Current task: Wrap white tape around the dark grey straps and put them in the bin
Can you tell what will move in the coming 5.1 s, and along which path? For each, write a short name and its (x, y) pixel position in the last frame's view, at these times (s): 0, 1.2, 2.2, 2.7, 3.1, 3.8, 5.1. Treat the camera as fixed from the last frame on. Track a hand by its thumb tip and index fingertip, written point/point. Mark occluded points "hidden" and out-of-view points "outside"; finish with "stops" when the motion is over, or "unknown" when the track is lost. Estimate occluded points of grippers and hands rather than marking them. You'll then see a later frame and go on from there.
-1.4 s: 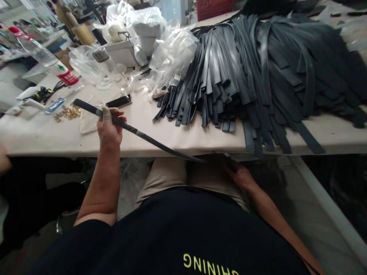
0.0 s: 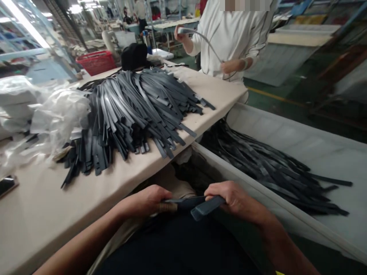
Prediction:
bunch of dark grey straps: (201, 206) (165, 160) hidden hidden hidden (87, 183) (121, 180)
translucent white tape strip: hidden hidden hidden (24, 146) (18, 167) (73, 192) (71, 172)
left hand: (176, 206)/(166, 210) (170, 164)/(171, 157) (23, 154)/(21, 153) (32, 139)/(31, 142) (0, 168)/(8, 169) (84, 203)/(75, 184) (63, 191)/(78, 194)

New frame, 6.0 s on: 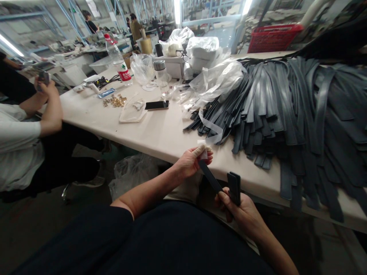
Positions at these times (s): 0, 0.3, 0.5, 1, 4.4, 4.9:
bunch of dark grey straps: (227, 189) (229, 189) (230, 189) (234, 194) (220, 177) (303, 225)
translucent white tape strip: (213, 134) (214, 134) (213, 135) (209, 131) (207, 163) (215, 215)
left hand: (206, 143)/(207, 150) (206, 142)/(206, 151) (207, 145)/(206, 151) (209, 157)/(209, 160) (167, 110)/(171, 107) (206, 155)/(211, 156)
right hand: (219, 192)/(216, 204) (219, 189)/(217, 200) (219, 186)/(216, 195) (226, 193)/(220, 202) unknown

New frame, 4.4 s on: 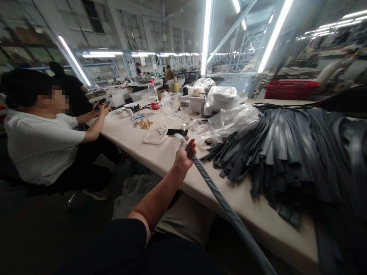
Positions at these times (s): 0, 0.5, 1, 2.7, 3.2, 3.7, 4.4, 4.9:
bunch of dark grey straps: (235, 220) outside outside hidden hidden hidden hidden hidden
translucent white tape strip: (221, 200) (228, 270) outside hidden hidden hidden hidden hidden
left hand: (187, 140)/(190, 138) (221, 191)/(226, 192) (253, 249)/(256, 257) outside/(261, 274) outside outside outside outside

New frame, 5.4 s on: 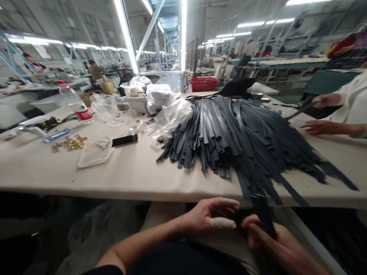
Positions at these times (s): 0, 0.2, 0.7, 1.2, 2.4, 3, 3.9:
bunch of dark grey straps: (264, 222) (203, 184) (186, 176) (191, 171) (165, 180) (188, 170) (186, 172)
translucent white tape strip: hidden hidden hidden (160, 146) (166, 168) (183, 196) (184, 193)
left hand: (238, 229)/(240, 209) (213, 193)/(214, 189) (189, 179)/(185, 181) (165, 152)/(164, 154) (155, 164)/(158, 166) (166, 175)/(166, 174) (192, 206)/(192, 210)
right hand: (235, 216)/(236, 232) (197, 197)/(201, 210) (179, 188)/(181, 187) (186, 174)/(187, 182) (167, 183)/(167, 187) (182, 171)/(178, 178) (181, 173)/(179, 177)

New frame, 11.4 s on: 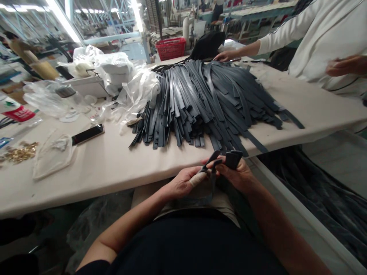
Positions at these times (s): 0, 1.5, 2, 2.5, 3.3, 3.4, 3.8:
bunch of dark grey straps: (224, 162) hidden outside (286, 181) (165, 170) (171, 157) (180, 147)
translucent white tape strip: (198, 201) hidden outside hidden hidden hidden hidden
left hand: (207, 175)/(215, 175) (187, 203)/(189, 189) (186, 205)/(189, 193) (190, 195)/(193, 182) (151, 164)/(158, 158) (144, 153)/(151, 153) (124, 128)/(120, 125)

